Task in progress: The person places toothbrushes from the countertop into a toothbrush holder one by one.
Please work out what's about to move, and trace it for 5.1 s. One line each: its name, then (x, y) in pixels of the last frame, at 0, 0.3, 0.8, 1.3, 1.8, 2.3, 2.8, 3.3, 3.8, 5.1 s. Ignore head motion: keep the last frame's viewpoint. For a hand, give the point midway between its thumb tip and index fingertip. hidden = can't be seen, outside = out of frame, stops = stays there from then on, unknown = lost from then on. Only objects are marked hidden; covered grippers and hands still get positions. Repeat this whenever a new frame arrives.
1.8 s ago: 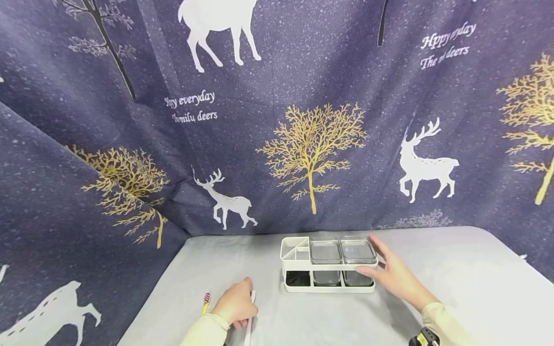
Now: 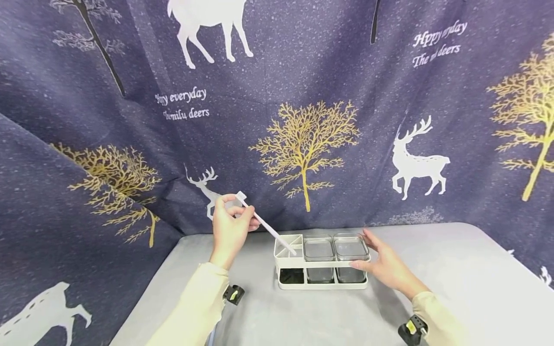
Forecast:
pale pink toothbrush: (267, 226) (267, 221) (272, 225) (281, 231) (286, 237) (290, 243) (293, 248) (294, 252) (293, 251) (293, 247)
left hand: (243, 203) (243, 202) (252, 205) (263, 210) (270, 214) (278, 220) (282, 225) (284, 228) (284, 228) (241, 247)

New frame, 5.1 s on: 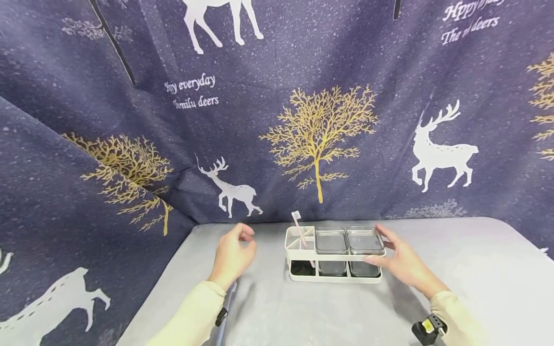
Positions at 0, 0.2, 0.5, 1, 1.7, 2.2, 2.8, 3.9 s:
light blue toothbrush: (226, 313) (226, 313) (226, 313) (226, 313) (217, 319) (220, 309) (231, 276) (242, 246)
left hand: (251, 239) (242, 250) (229, 278) (227, 288) (228, 291) (230, 277) (234, 247) (239, 226)

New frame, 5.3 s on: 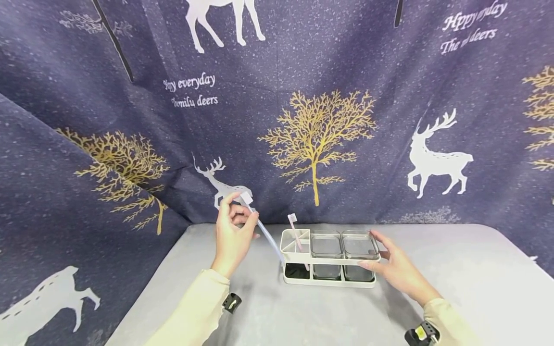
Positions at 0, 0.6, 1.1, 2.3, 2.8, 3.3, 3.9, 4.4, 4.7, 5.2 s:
light blue toothbrush: (264, 230) (273, 223) (281, 223) (294, 235) (298, 241) stops
left hand: (248, 204) (252, 202) (263, 201) (284, 213) (288, 220) (291, 225) (290, 225) (289, 229) (279, 230) (226, 248)

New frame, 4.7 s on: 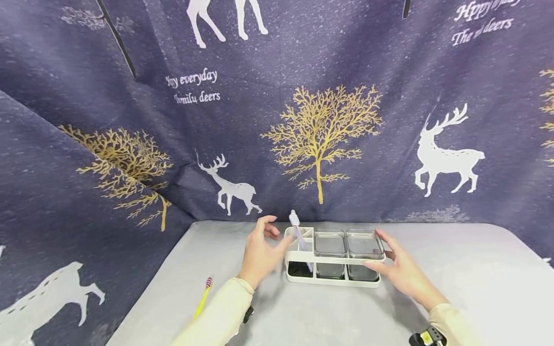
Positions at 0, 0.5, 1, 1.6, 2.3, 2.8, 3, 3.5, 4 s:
yellow toothbrush: (202, 305) (202, 305) (202, 305) (193, 319) (198, 317) (217, 294) (229, 281) (262, 255) (293, 233)
left hand: (282, 229) (229, 246) (204, 293) (200, 298) (208, 290) (225, 264) (232, 252) (257, 230) (285, 211)

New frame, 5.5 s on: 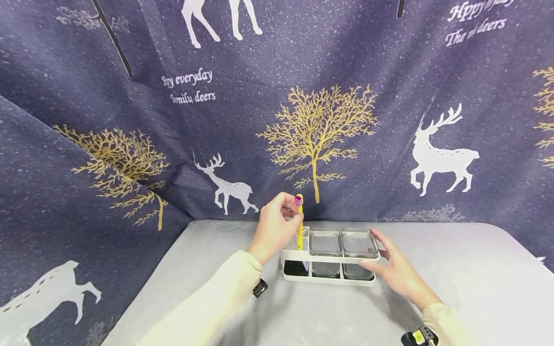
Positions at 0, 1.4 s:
yellow toothbrush: (299, 229) (304, 249)
left hand: (299, 212) (305, 237)

